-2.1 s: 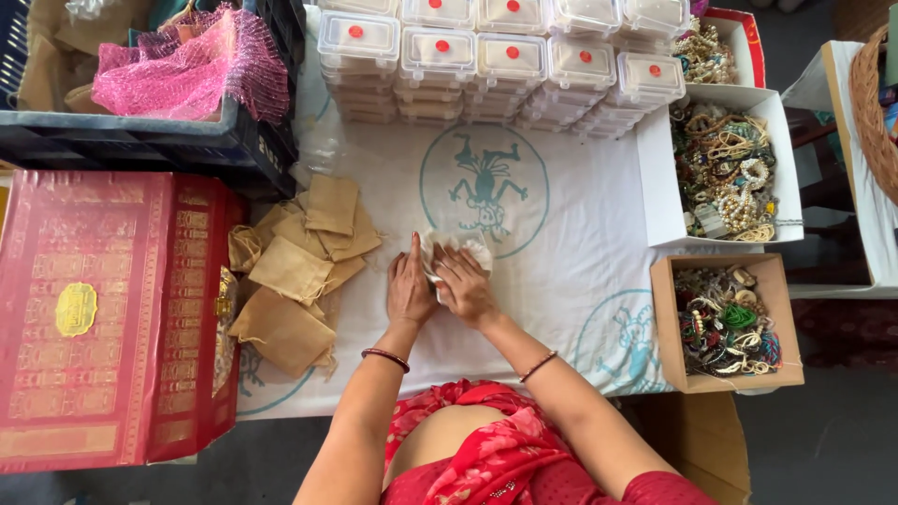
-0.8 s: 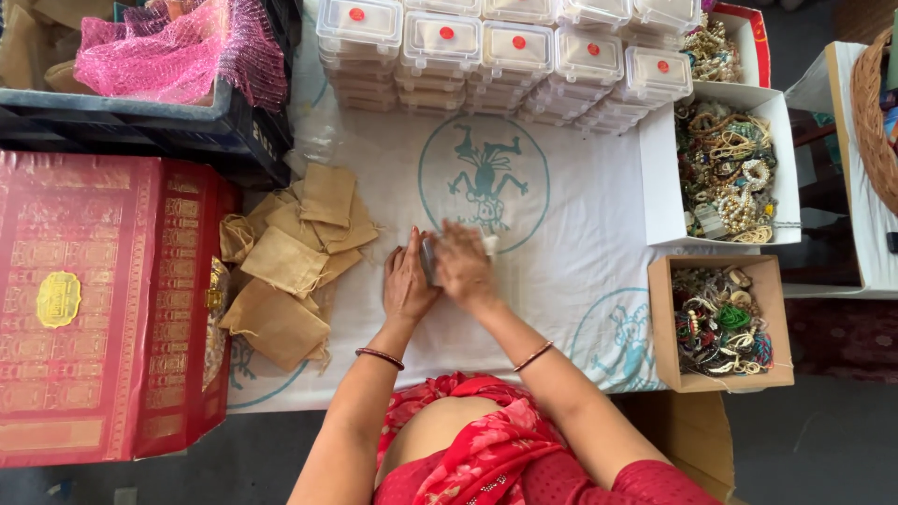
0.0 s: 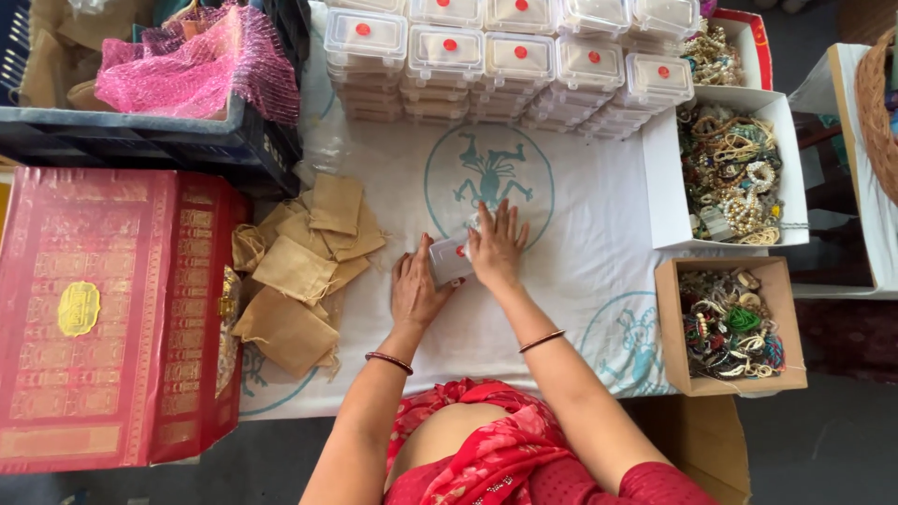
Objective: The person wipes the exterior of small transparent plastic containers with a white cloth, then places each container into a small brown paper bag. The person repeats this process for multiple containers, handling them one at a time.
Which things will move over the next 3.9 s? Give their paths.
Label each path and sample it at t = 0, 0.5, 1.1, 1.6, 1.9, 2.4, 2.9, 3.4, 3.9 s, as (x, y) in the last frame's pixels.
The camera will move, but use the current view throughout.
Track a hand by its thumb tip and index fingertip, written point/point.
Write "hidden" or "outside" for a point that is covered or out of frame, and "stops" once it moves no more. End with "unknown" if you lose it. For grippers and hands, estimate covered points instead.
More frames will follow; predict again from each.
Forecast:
small clear plastic container with red sticker: (452, 258) (445, 259) (437, 261) (464, 247) (453, 237) (448, 243) (454, 248) (443, 253) (436, 227)
white cloth: (478, 229) (465, 224) (464, 222) (513, 212) (473, 207) (474, 197) (475, 202) (454, 234) (445, 259)
left hand: (456, 286)/(422, 233) (453, 285)/(416, 232) (445, 277)/(416, 232) (462, 265)/(444, 244) (450, 228)/(461, 215) (429, 223)/(466, 219) (439, 228)/(467, 226) (423, 223)/(450, 218) (411, 223)/(449, 221)
right hand: (464, 233)/(475, 202) (451, 244)/(457, 212) (441, 255)/(442, 222) (513, 211)/(524, 198) (459, 244)/(473, 215) (456, 237)/(479, 203) (451, 236)/(471, 199) (457, 244)/(452, 228) (449, 270)/(448, 263)

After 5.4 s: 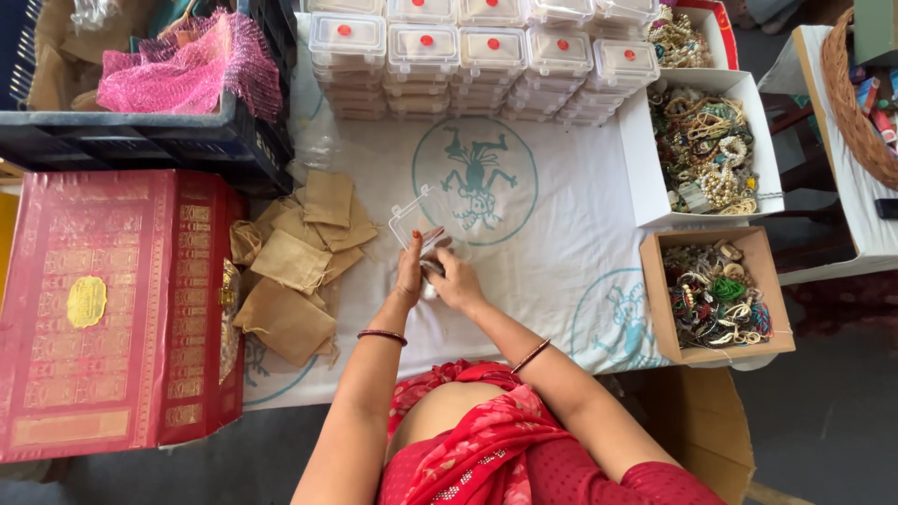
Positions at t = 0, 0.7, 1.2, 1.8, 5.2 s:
small clear plastic container with red sticker: (425, 234) (414, 234) (413, 234) (419, 234) (463, 221)
white cloth: (434, 278) (429, 249) (433, 251) (446, 246) (472, 249)
left hand: (415, 231)/(441, 231) (396, 231)/(433, 234) (394, 230)/(432, 230) (410, 231)/(435, 233) unknown
right hand: (427, 267)/(429, 257) (430, 275)/(422, 268) (438, 259)/(434, 262) (436, 254)/(443, 248) (702, 500)/outside

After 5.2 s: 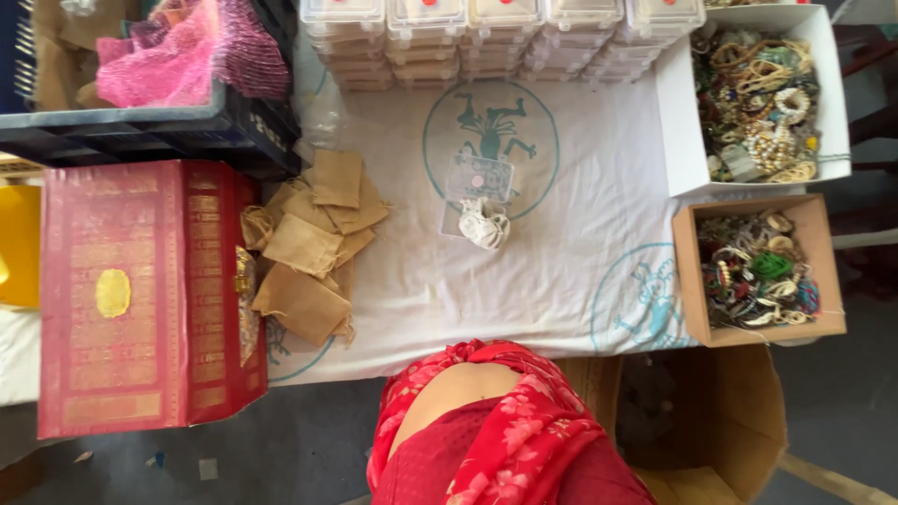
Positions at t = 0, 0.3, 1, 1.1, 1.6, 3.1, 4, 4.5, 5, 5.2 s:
small clear plastic container with red sticker: (477, 194) (477, 194) (477, 194) (477, 194) (477, 194) (439, 162) (438, 164) (446, 153) stops
white cloth: (483, 223) (483, 223) (483, 223) (483, 223) (463, 197) (448, 134) (435, 132) (474, 167) (463, 184) (472, 171)
right hand: (713, 460)/(727, 472) (562, 293)/(570, 292) (452, 360)/(447, 337) (451, 345)/(439, 330) (476, 199)/(476, 191) (466, 155)/(464, 137) (454, 155)/(445, 143) (475, 184)/(477, 177) (470, 193)/(468, 196) (462, 194)/(459, 190)

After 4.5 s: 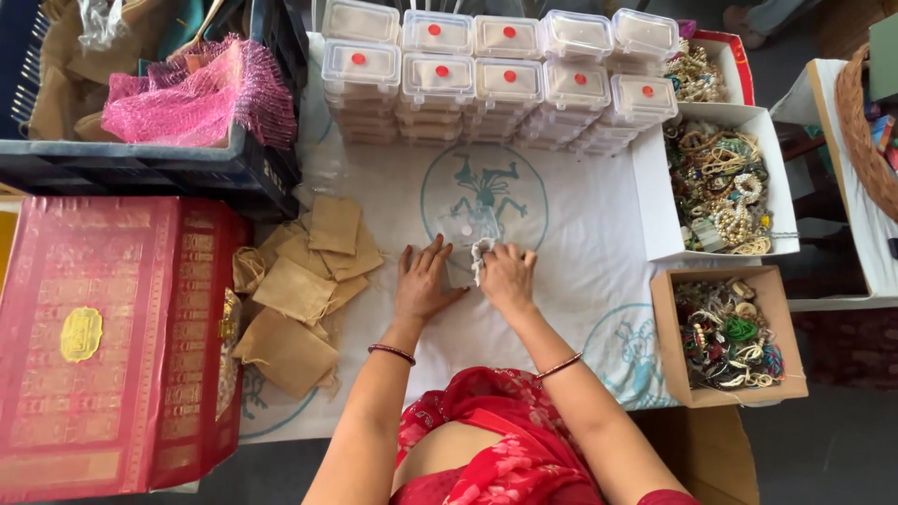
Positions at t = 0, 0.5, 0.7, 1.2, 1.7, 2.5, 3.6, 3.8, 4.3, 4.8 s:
white cloth: (483, 255) (472, 270) (481, 258) (479, 256) (497, 220) (477, 226) (465, 229) (477, 224) (475, 261) (482, 258)
right hand: (479, 268)/(480, 262) (474, 276)/(472, 279) (467, 278)/(464, 274) (460, 270)/(456, 263) (501, 230)/(495, 223) (488, 241)/(482, 241) (460, 246)/(452, 238) (480, 241)/(474, 235) (468, 276)/(464, 273) (469, 278)/(465, 272)

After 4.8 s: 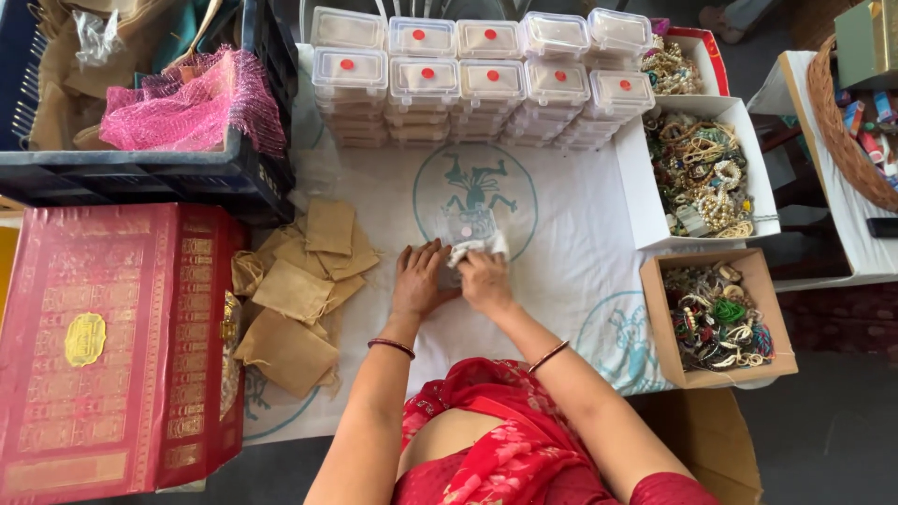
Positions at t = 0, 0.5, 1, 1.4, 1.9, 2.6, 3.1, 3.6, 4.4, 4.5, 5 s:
small clear plastic container with red sticker: (470, 241) (470, 242) (468, 240) (470, 240) (468, 243) (472, 245) (471, 243) (468, 242) (453, 256) (457, 245) (459, 224)
white cloth: (476, 252) (475, 253) (483, 255) (489, 253) (486, 253) (502, 262) (475, 260) (478, 253) (476, 269) (491, 246) (493, 210)
left hand: (459, 291)/(447, 247) (456, 291)/(446, 247) (456, 290)/(446, 244) (453, 288)/(446, 243) (457, 290)/(446, 244) (459, 293)/(448, 246) (459, 290)/(448, 244) (460, 290)/(446, 244) (460, 265)/(455, 267) (455, 261)/(461, 261) (444, 239)/(459, 218)
right hand: (464, 273)/(460, 267) (462, 278)/(457, 268) (451, 279)/(452, 256) (449, 276)/(460, 271) (453, 280)/(457, 274) (455, 271)/(460, 272) (457, 279)/(463, 273) (464, 271)/(470, 265) (481, 261)/(473, 272) (496, 247)/(490, 255) (468, 249)/(471, 228)

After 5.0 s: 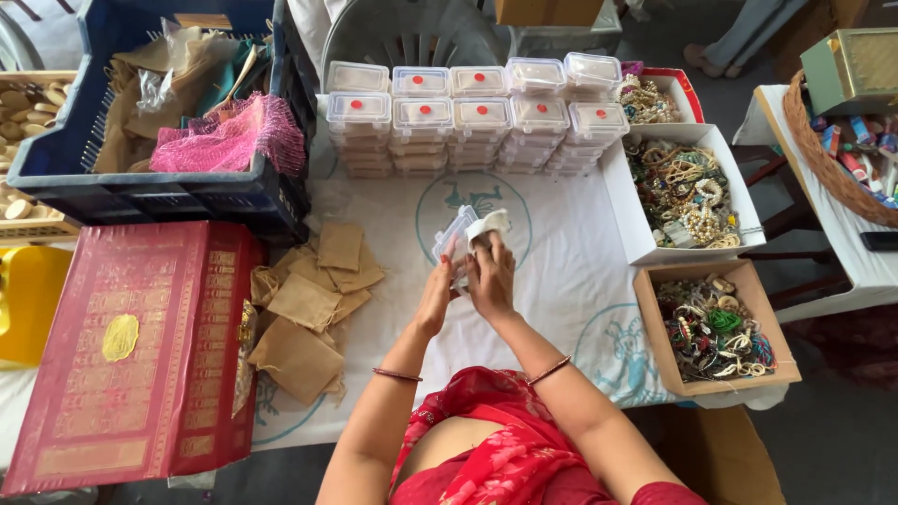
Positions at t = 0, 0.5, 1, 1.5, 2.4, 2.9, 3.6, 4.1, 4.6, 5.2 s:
small clear plastic container with red sticker: (455, 243) (448, 246) (447, 247) (444, 251) (445, 254) (456, 276) (451, 267) (459, 276) (449, 269) (450, 265)
white cloth: (485, 229) (461, 246) (455, 250) (470, 228) (471, 256) (478, 221) (506, 230) (472, 236) (456, 234) (462, 237)
left hand: (440, 254)/(456, 239) (424, 249)/(451, 242) (418, 247)/(447, 232) (421, 247)/(448, 238) (422, 246)/(437, 247) (424, 260)/(466, 247) (446, 266)/(458, 256) (436, 261)/(466, 250) (454, 267)/(462, 248) (437, 256)/(454, 243)
right hand: (464, 266)/(466, 246) (443, 295)/(451, 252) (438, 304)/(438, 262) (446, 284)/(453, 248) (474, 260)/(480, 235) (455, 258)/(470, 217) (539, 203)/(518, 212) (473, 241)/(485, 220) (461, 243)/(464, 225) (465, 252)/(478, 229)

